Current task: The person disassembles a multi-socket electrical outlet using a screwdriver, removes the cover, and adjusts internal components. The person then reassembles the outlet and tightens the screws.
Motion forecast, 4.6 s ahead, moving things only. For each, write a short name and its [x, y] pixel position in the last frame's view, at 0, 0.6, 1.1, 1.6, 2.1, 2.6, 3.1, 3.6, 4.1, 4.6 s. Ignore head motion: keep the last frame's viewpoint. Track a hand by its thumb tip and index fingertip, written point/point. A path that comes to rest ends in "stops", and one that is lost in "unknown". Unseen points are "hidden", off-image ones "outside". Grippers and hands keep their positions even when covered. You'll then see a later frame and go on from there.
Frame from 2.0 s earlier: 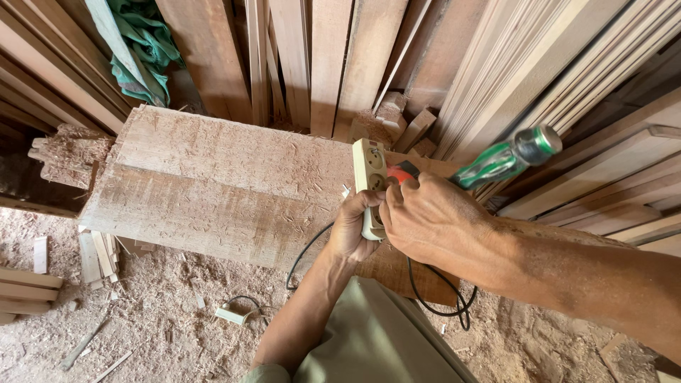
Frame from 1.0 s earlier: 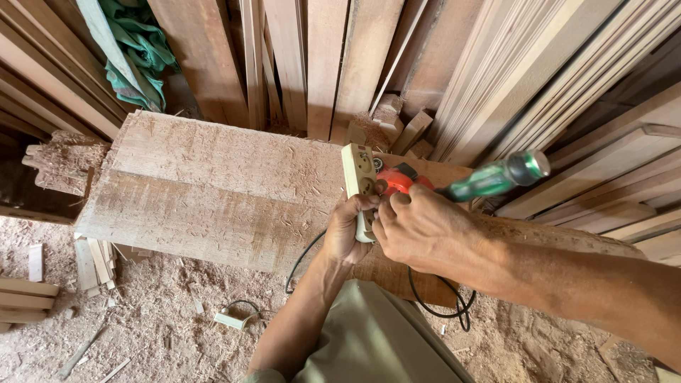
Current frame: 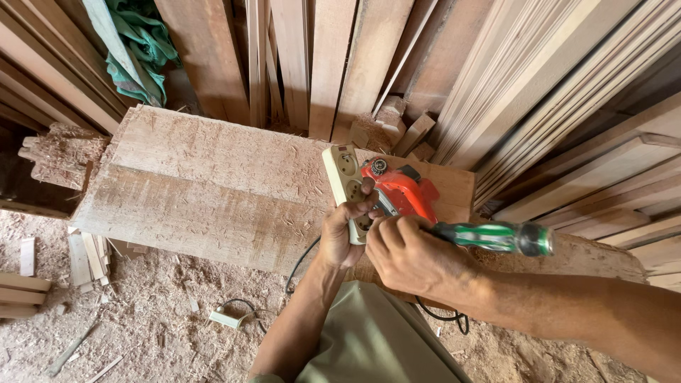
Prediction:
cream three-socket power strip: [349, 191] [348, 190] [362, 194] [360, 206] [356, 218] [352, 225] [362, 231] [372, 237] stops
green-handled screwdriver: [464, 234] [464, 204] [494, 210] [449, 277] [434, 293] [483, 250] [504, 255] [461, 243] [465, 236] [431, 222]
left hand: [365, 209]/[366, 191] [364, 205]/[366, 187] [373, 214]/[380, 193] [350, 220]/[373, 184] [334, 198]/[364, 188] [323, 189]/[356, 175] [336, 194]/[369, 181] [358, 202]/[380, 188] [371, 210]/[379, 183] [383, 227]/[385, 199]
right hand: [389, 243]/[402, 226] [384, 239]/[393, 224] [405, 225]/[404, 231] [455, 207]/[440, 210] [440, 254]/[436, 255] [480, 264]/[481, 246] [533, 271]/[579, 241] [480, 254]/[536, 220] [490, 237]/[543, 208] [432, 233]/[466, 196]

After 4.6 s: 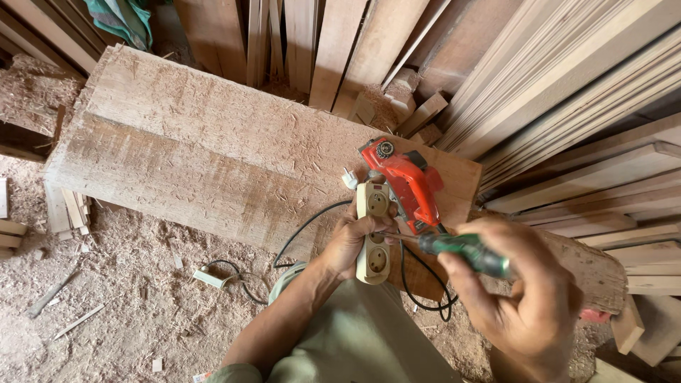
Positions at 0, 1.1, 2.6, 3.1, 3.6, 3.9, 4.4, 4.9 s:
green-handled screwdriver: [447, 246] [446, 243] [434, 233] [431, 234] [438, 231] [434, 241] stops
left hand: [381, 224]/[386, 193] [384, 215]/[381, 182] [385, 217]/[382, 181] [384, 215]/[382, 178] [386, 217]/[387, 195] [386, 210]/[383, 188] [388, 208]/[392, 195] [384, 205]/[390, 197]
right hand: [445, 254]/[493, 224] [420, 241]/[455, 219] [445, 248]/[456, 227] [445, 266]/[454, 228] [429, 250]/[450, 199] [425, 255]/[449, 219] [417, 279]/[439, 229] [427, 262]/[448, 238]

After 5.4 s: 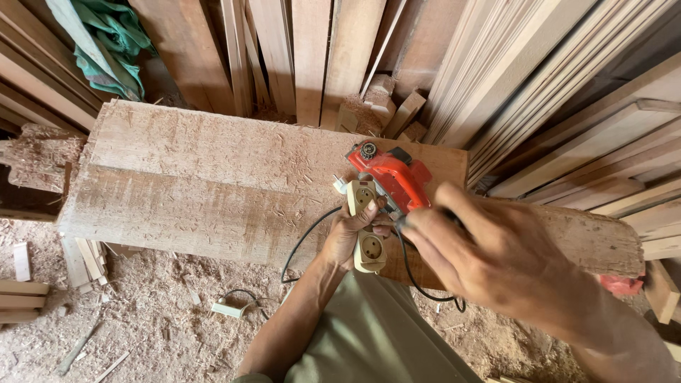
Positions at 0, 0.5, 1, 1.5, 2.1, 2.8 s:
green-handled screwdriver: [404, 224] [405, 225] [406, 218] [414, 234] [475, 242] [472, 221]
left hand: [373, 203]/[374, 187] [372, 205]/[370, 179] [371, 203]/[370, 179] [350, 189]/[370, 175] [349, 195]/[376, 184] [351, 196]/[379, 187]
right hand: [406, 239]/[411, 216] [414, 239]/[413, 222] [420, 235]/[414, 218] [427, 248]/[423, 232] [506, 265]/[534, 240] [494, 231]/[524, 218]

